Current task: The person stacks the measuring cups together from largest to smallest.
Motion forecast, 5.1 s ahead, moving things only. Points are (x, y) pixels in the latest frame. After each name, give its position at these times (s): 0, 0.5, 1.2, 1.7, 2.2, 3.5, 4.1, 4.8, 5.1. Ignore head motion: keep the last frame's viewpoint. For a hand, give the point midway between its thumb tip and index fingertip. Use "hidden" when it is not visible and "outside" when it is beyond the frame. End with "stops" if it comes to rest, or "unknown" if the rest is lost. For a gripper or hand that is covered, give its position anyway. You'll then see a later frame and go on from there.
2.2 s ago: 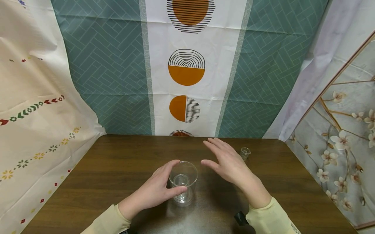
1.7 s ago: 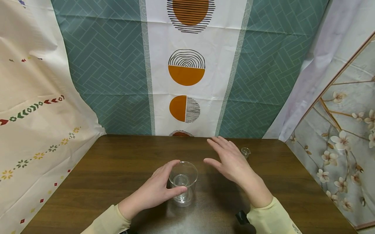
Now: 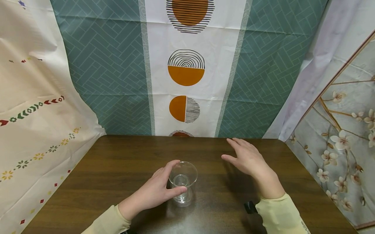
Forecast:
right hand: (223, 148) (223, 151) (228, 147) (236, 146) (243, 147) (244, 153) (243, 154) stops

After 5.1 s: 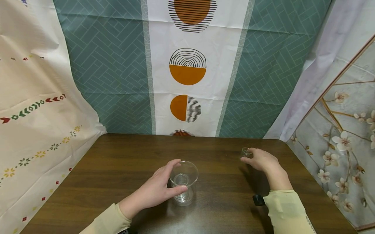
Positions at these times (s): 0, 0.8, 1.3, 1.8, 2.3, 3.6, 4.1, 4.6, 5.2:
small clear glass measuring cup: (246, 153) (246, 153) (246, 153) (246, 153) (245, 153) (244, 155) (242, 156) (240, 155) (237, 152)
right hand: (244, 155) (244, 154) (245, 153) (245, 151) (244, 151) (244, 153) (242, 154) (239, 154) (236, 151)

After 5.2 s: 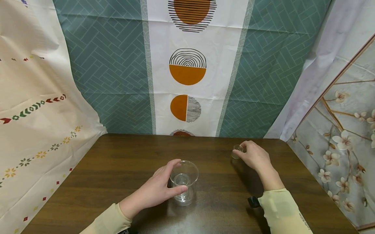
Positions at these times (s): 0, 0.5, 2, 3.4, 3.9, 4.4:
small clear glass measuring cup: (237, 151) (233, 151) (223, 152) (215, 155) stops
right hand: (236, 151) (232, 150) (222, 150) (214, 153) (213, 154) (211, 155)

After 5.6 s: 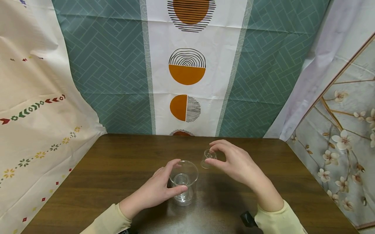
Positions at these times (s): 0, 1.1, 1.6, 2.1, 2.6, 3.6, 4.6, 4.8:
small clear glass measuring cup: (209, 159) (206, 161) (204, 160) (200, 161) (195, 163) (185, 172) stops
right hand: (206, 158) (204, 161) (201, 161) (198, 161) (192, 164) (182, 173) stops

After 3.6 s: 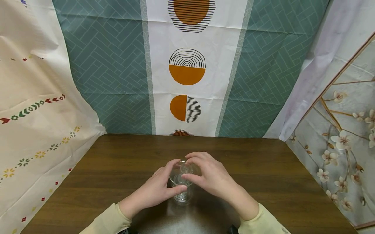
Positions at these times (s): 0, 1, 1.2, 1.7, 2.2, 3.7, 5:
small clear glass measuring cup: (185, 172) (185, 174) (185, 174) (184, 174) (184, 175) (181, 181) (182, 181)
right hand: (182, 173) (183, 175) (183, 175) (182, 175) (181, 175) (180, 180) (181, 180)

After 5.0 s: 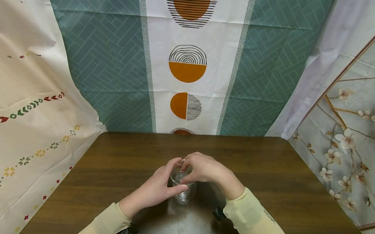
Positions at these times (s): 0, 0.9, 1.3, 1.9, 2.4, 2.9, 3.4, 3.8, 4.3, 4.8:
right hand: (181, 180) (181, 179) (181, 179) (181, 179) (182, 178) (184, 176) (184, 175) (185, 173) (186, 172) (187, 171)

